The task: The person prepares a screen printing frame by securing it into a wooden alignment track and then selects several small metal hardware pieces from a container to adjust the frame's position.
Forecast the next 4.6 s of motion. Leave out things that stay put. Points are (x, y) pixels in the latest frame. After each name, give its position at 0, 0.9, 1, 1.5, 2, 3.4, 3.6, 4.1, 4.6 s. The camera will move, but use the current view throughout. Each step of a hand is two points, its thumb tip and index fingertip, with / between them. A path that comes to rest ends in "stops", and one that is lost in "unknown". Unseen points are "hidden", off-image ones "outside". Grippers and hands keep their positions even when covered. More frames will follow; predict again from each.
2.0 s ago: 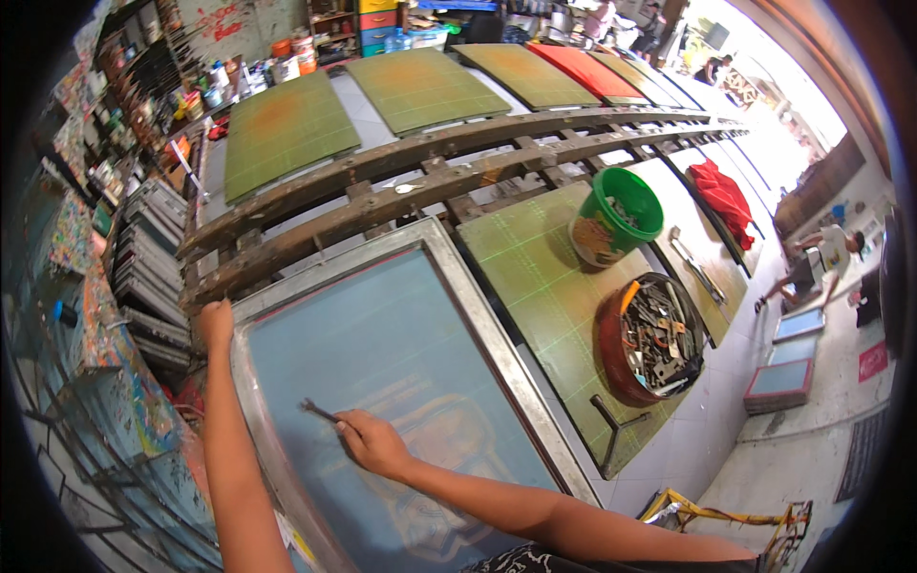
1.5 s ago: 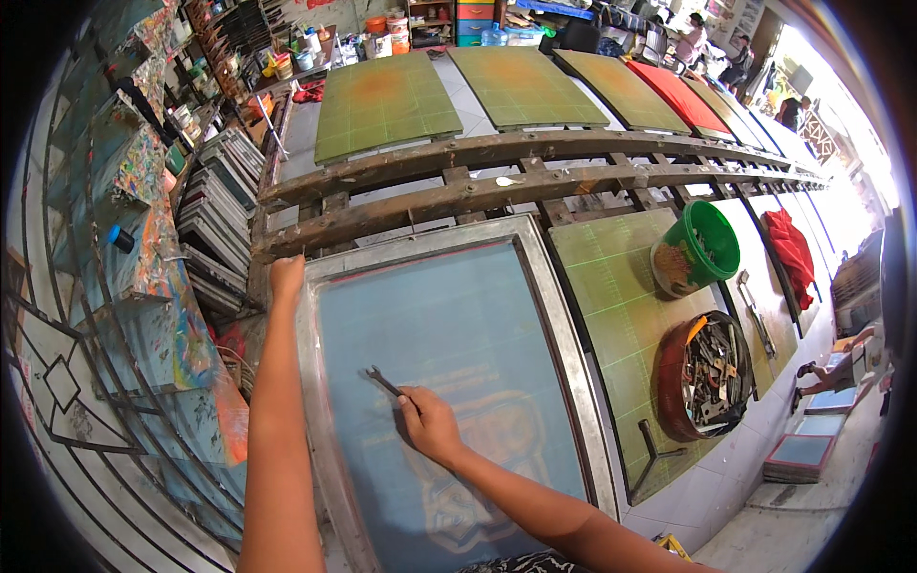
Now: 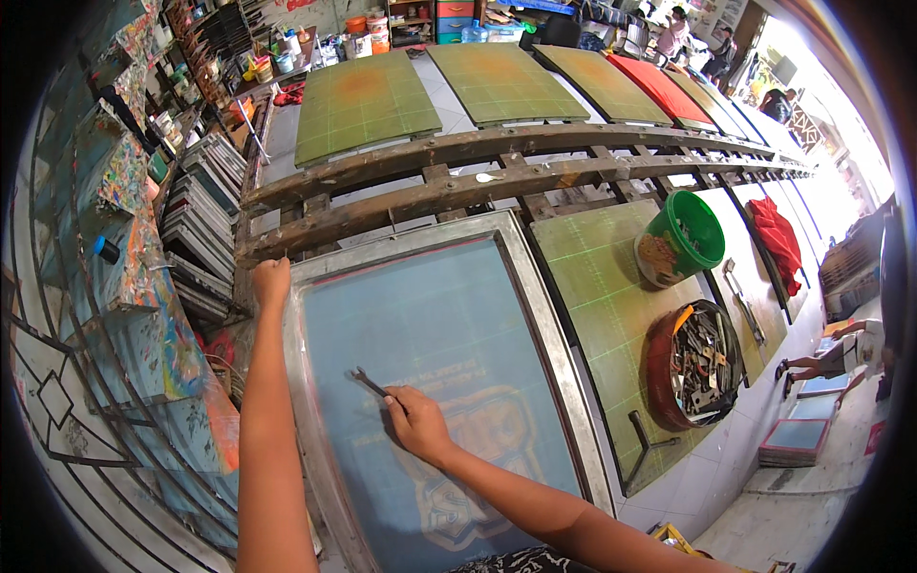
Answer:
small open-ended wrench: (377, 388) (373, 388) (372, 388) (372, 390) (327, 254) hidden (319, 248) stops
left hand: (285, 258)/(281, 273) (282, 263)/(281, 273) (283, 263)/(282, 273) (280, 262)/(279, 272) (303, 323)/(283, 331) (307, 319)/(294, 330) stops
right hand: (391, 398)/(389, 391) (389, 399)/(386, 391) (389, 398)/(386, 390) (390, 398)/(387, 390) (340, 263)/(338, 256) (321, 227)/(320, 224) (326, 244)/(323, 239) (325, 245)/(322, 242) (300, 248)/(302, 245)

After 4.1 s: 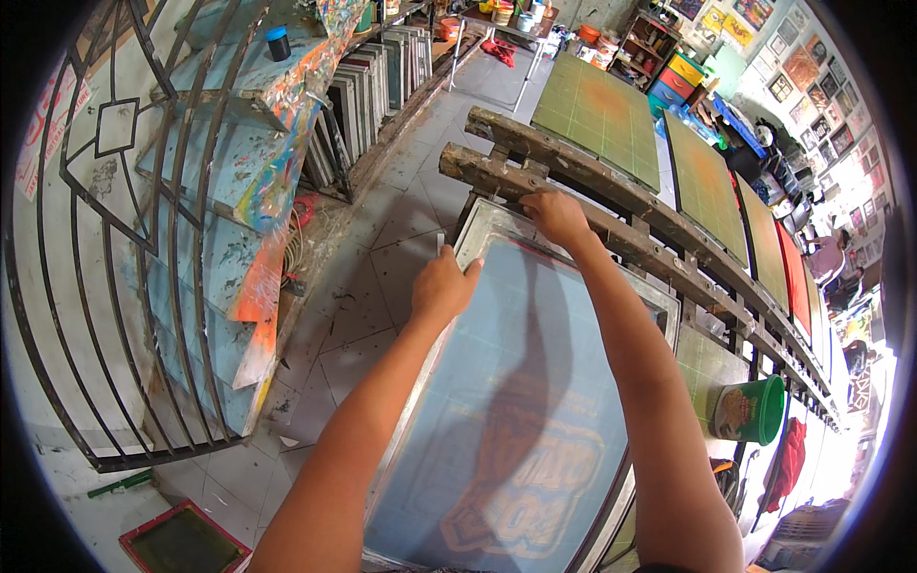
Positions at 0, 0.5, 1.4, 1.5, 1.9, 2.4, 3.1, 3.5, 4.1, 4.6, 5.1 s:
right hand: (530, 210)/(525, 205) (507, 195)/(507, 193) (533, 214)/(526, 209) (531, 211)/(526, 208) (530, 206)/(531, 206) (528, 211)/(525, 208) (525, 208)/(523, 204) (531, 210)/(529, 208) (521, 197)/(519, 192) (528, 203)/(527, 202) (525, 214)/(521, 210)

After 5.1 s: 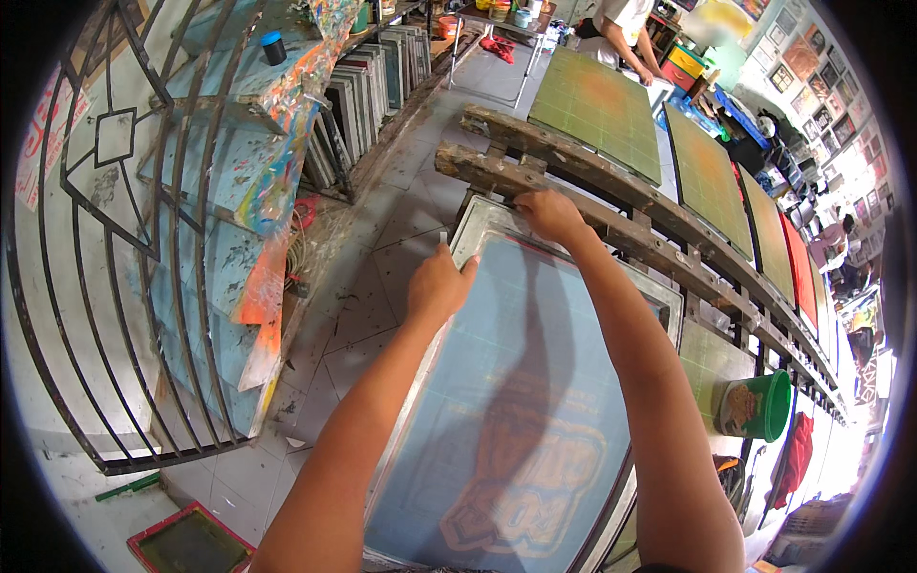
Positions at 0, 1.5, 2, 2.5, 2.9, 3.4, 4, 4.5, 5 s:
small open-ended wrench: (512, 208) (514, 206) hidden hidden hidden (669, 311) (685, 296) (695, 287) (706, 277)
right hand: (523, 210)/(519, 206) (525, 210)/(521, 207) (515, 193)/(510, 189) (508, 194)/(507, 191) (512, 188)/(512, 185) (670, 324)/(669, 318) (688, 300)/(689, 301) (668, 277)/(674, 274) (715, 287)/(708, 279)

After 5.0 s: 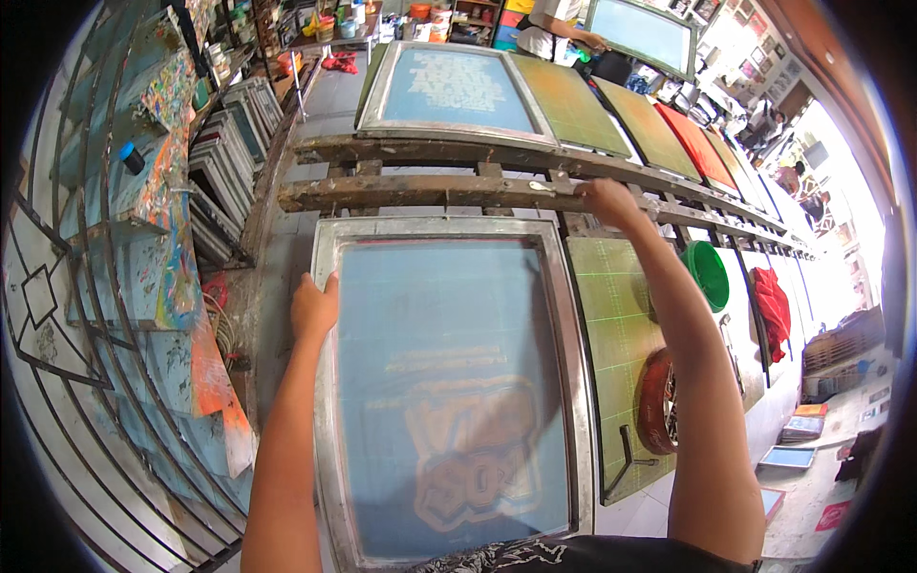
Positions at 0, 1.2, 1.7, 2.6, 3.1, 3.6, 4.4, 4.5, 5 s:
small open-ended wrench: (570, 193) hidden (556, 196) (548, 343) (614, 333) (622, 364) (619, 376) stops
left hand: (331, 275)/(307, 278) (328, 278)/(304, 284) (328, 273)/(303, 273) (318, 213)/(316, 223) (281, 399)/(265, 375) (344, 543)/(329, 526) outside outside/(422, 572) (572, 529)/(560, 504)
right hand: (583, 198)/(574, 194) (551, 211)/(551, 208) (571, 209)/(569, 207) (553, 361)/(554, 347) (609, 357)/(621, 339) (609, 385)/(615, 371) (687, 360)/(686, 359) (699, 357)/(699, 355) (657, 452)/(647, 453)

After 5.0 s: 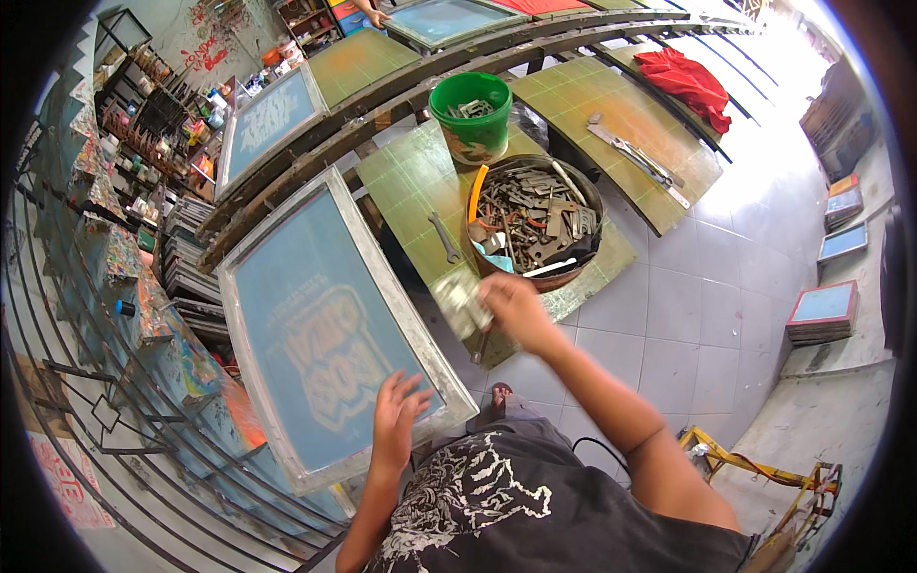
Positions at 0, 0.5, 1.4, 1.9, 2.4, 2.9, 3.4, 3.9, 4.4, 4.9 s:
slotted metal bracket plate: (460, 304) (426, 399) (374, 439) (378, 431) (378, 441) (375, 452) (372, 460) (262, 374) (240, 284) (333, 254)
left hand: (408, 398)/(402, 377) (426, 395)/(446, 384) (370, 438)/(384, 425) (376, 428)/(390, 416) (377, 437)/(390, 424) (373, 446)/(387, 433) (372, 454)/(386, 441) (264, 364)/(275, 352) (248, 276)/(254, 273) (337, 253)/(341, 250)
right hand: (484, 290)/(479, 296) (495, 326)/(491, 313) (558, 215)/(559, 213) (527, 250)/(531, 237) (528, 251)/(529, 234) (532, 250)/(532, 236) (531, 248)/(529, 236) (368, 381)/(358, 348) (306, 548)/(300, 524) outside/(427, 568)

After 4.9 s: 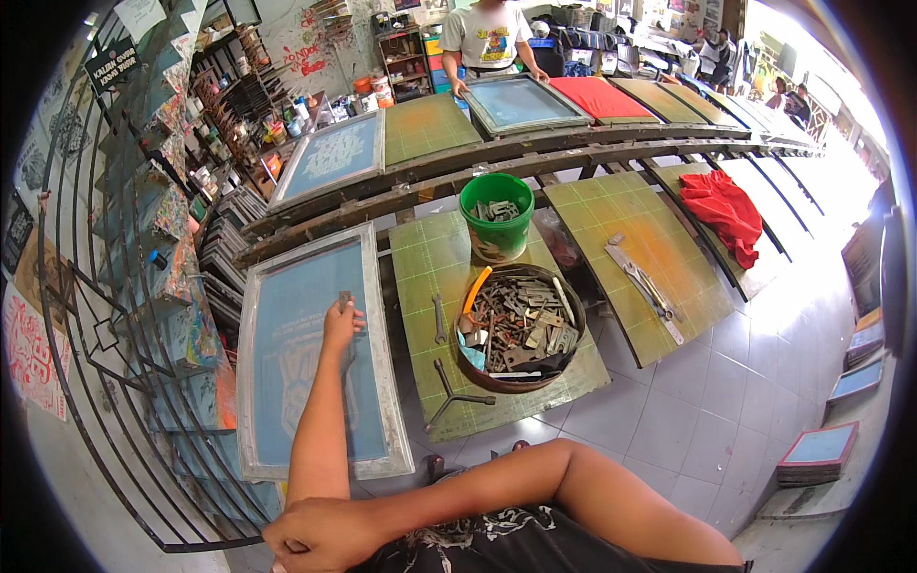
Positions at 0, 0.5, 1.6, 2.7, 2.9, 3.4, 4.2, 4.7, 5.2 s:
slotted metal bracket plate: (345, 301) (383, 329) (418, 304) stops
left hand: (350, 300)/(354, 299) (388, 329)/(396, 322) (421, 305)/(408, 295) (480, 374)/(468, 346) (486, 384)/(475, 356) (487, 397)/(470, 360) (497, 384)/(486, 370) (495, 387)/(486, 366) (497, 386)/(487, 362)
right hand: (283, 565)/(300, 554) outside (550, 392)/(561, 367) (522, 343)/(527, 325) (505, 336)/(506, 318) (523, 323)/(528, 317) (510, 355)/(502, 347) (506, 370)/(505, 348) (507, 365)/(504, 346)

